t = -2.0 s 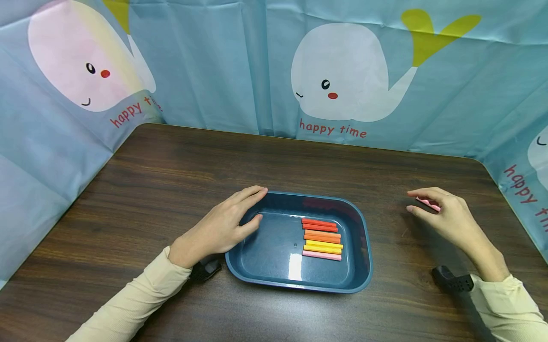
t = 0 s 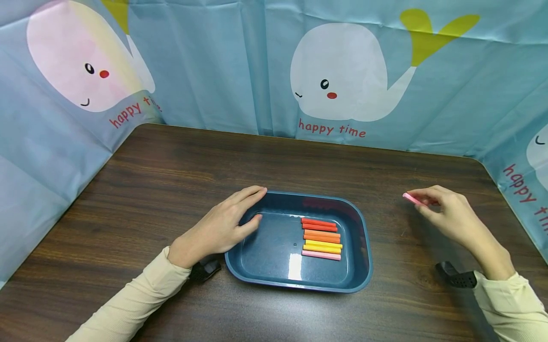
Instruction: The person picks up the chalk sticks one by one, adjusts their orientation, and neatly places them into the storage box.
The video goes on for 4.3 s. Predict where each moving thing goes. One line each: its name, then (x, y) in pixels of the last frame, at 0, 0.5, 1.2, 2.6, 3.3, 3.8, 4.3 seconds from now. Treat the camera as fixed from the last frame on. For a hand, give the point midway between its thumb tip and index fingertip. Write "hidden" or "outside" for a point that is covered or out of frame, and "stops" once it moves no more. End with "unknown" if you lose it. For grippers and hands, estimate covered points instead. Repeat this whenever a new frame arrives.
pink chalk stick: (419, 203) (407, 204) (381, 215) (326, 250) (322, 261) stops
right hand: (411, 202) (400, 205) (372, 216) (316, 252) (312, 264) (311, 265) (311, 259)

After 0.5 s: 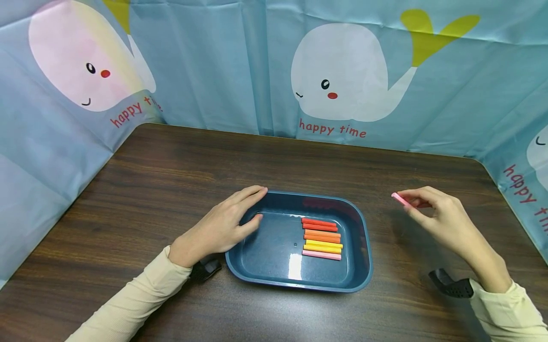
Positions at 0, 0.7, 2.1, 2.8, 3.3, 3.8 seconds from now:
pink chalk stick: (408, 204) (381, 214) (326, 250) (322, 260) stops
right hand: (400, 205) (373, 216) (316, 252) (312, 263) (311, 264) (311, 259)

